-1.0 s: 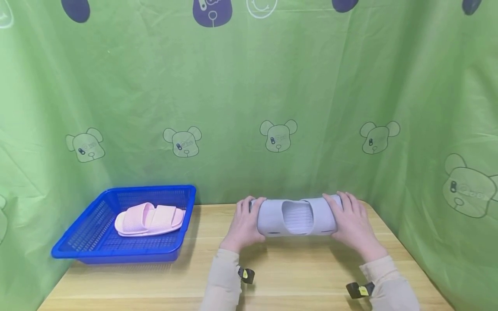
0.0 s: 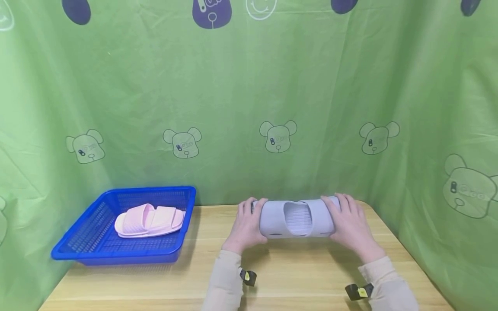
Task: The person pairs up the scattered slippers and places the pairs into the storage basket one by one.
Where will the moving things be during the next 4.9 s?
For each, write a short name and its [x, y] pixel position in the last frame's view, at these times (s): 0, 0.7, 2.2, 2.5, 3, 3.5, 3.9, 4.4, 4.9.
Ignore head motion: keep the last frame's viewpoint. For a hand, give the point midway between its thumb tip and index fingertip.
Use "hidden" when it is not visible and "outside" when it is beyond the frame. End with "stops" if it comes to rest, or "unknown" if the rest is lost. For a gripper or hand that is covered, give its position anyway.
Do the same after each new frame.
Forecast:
nested pair of gray slippers: [297, 218] [297, 217] [283, 214] [281, 211] [271, 205] [259, 200] [252, 198] [245, 195] [233, 191]
left hand: [278, 217] [283, 216] [271, 212] [268, 210] [257, 204] [245, 201] [239, 198] [231, 195] [220, 192]
right hand: [337, 216] [338, 215] [323, 211] [321, 210] [317, 211] [308, 215] [300, 222] [291, 227] [282, 232]

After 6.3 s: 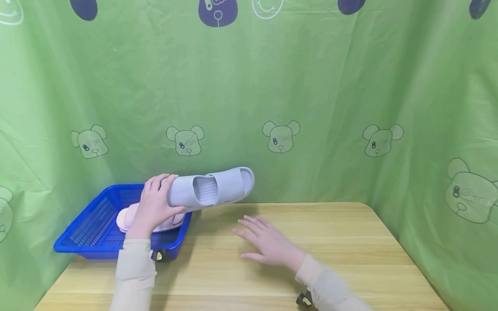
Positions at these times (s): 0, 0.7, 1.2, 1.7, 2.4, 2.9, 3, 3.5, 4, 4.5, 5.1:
nested pair of gray slippers: [208, 189] [194, 187] [184, 187] [173, 188] [162, 192] [153, 195] [150, 196] [142, 201] [136, 207] [135, 214] [137, 219]
left hand: [195, 192] [181, 191] [170, 191] [160, 193] [147, 197] [138, 199] [135, 200] [126, 204] [121, 208] [121, 212] [124, 215]
right hand: [250, 241] [236, 249] [226, 253] [213, 255] [198, 255] [190, 256] [190, 256] unknown

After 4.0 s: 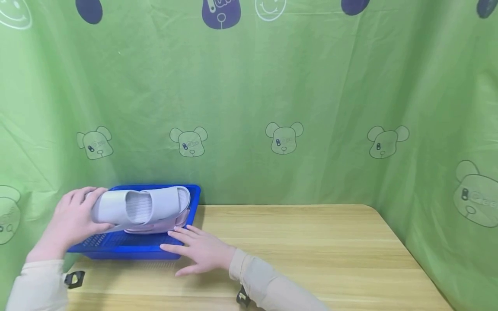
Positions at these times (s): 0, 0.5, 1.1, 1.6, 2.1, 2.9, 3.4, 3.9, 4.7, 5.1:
nested pair of gray slippers: [139, 207] [138, 215] [140, 220] [140, 223] [137, 226] stops
left hand: [124, 208] [124, 212] [127, 216] [130, 217] [127, 219] [128, 217] [136, 213] [140, 208] unknown

